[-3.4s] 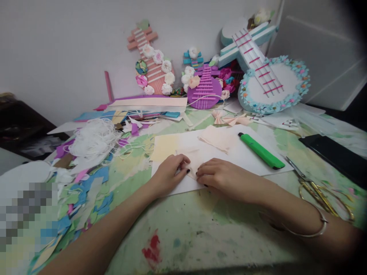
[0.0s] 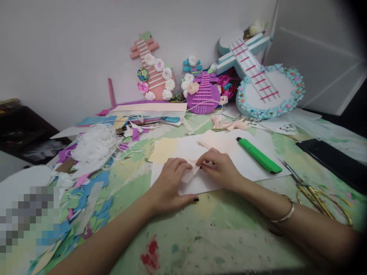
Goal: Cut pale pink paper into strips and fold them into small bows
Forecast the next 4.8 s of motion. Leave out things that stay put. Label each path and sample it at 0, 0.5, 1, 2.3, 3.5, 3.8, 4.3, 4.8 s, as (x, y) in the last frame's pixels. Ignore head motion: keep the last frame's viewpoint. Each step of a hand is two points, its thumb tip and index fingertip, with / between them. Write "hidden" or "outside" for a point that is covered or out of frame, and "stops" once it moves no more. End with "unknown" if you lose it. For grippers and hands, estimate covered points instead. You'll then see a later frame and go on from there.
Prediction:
pale pink paper piece: (192, 170) (192, 170) (189, 173) (192, 177) (191, 176) stops
left hand: (196, 193)/(194, 171) (182, 176)/(189, 178) (181, 180)/(188, 183) (185, 186)/(189, 192) (184, 179)/(186, 177) (183, 180)/(184, 179) (184, 179)/(185, 178) (186, 179)/(188, 179)
right hand: (203, 165)/(198, 167) (205, 169)/(193, 167) (200, 175)/(193, 181) (208, 183)/(201, 190) (197, 183)/(196, 180) (198, 178)/(194, 180) stops

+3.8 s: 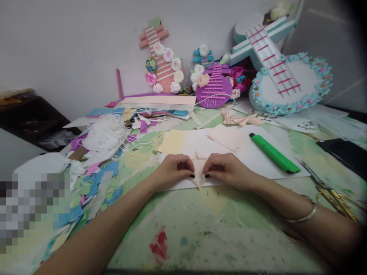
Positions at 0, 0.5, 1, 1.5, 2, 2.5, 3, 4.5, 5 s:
left hand: (192, 174)/(193, 174) (193, 174)/(194, 173) (195, 174)/(197, 173) (193, 173)/(198, 174) (194, 173)/(199, 177) (197, 186)/(201, 189) (197, 189)/(200, 191) (193, 172)/(198, 171) (198, 184)/(204, 185)

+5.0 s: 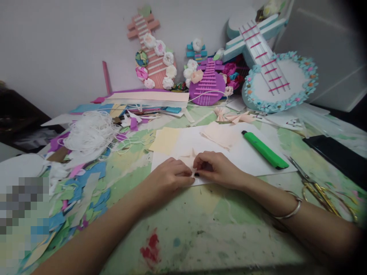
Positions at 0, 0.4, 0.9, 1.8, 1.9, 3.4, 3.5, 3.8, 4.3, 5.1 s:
left hand: (191, 183)/(198, 184) (189, 187)/(197, 185) (185, 185)/(196, 186) (187, 186)/(197, 185) (192, 190)/(197, 185) (193, 195)/(194, 184) (192, 193)/(196, 182) (187, 188)/(189, 181) (182, 188)/(182, 182) (188, 179)/(192, 153)

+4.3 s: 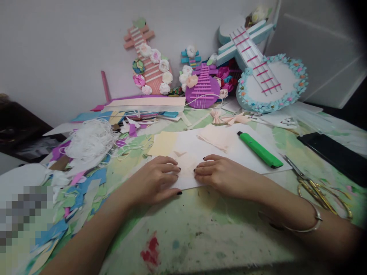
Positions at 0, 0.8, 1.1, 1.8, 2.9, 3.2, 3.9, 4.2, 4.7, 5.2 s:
left hand: (180, 190)/(180, 185) (185, 182)/(188, 156) (191, 198)/(187, 154) (173, 170)/(178, 170) (177, 169)/(179, 173) (175, 169)/(179, 171) (177, 168)/(176, 171) stops
right hand: (200, 183)/(204, 187) (194, 190)/(186, 167) (195, 193)/(186, 162) (199, 169)/(190, 171) (199, 165)/(194, 167) (199, 166)/(194, 168) (199, 164)/(199, 166) stops

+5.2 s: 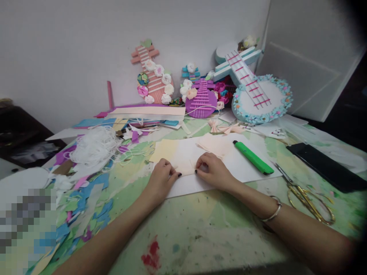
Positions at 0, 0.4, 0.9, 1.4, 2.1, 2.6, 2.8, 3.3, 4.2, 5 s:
left hand: (178, 172)/(174, 178) (178, 172)/(174, 177) (176, 172)/(174, 178) (178, 173)/(181, 176) (188, 187)/(191, 173) (189, 188)/(186, 179) (188, 188)/(188, 177) (187, 190)/(186, 181) (177, 181)/(176, 179) (195, 194)/(198, 182)
right hand: (201, 171)/(198, 170) (198, 170)/(198, 172) (199, 171)/(198, 173) (198, 171)/(191, 173) (195, 177)/(197, 179) (194, 179)/(197, 179) (194, 180)/(194, 178) (193, 183)/(191, 178) (201, 175)/(192, 166) (207, 174)/(195, 172)

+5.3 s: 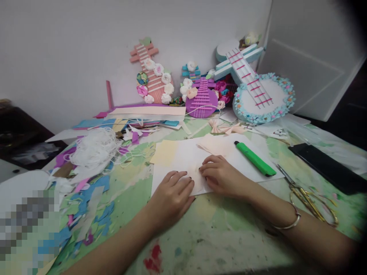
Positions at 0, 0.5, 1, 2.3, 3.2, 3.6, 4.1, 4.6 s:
left hand: (193, 195)/(196, 187) (193, 199)/(197, 196) (183, 190)/(190, 187) (181, 181)/(181, 185) (180, 180)/(180, 184) (180, 181)/(180, 184) (178, 181)/(180, 183) (181, 188)/(189, 185)
right hand: (207, 177)/(202, 180) (206, 182)/(201, 179) (204, 193)/(193, 174) (202, 178)/(202, 179) (202, 176)/(202, 179) stops

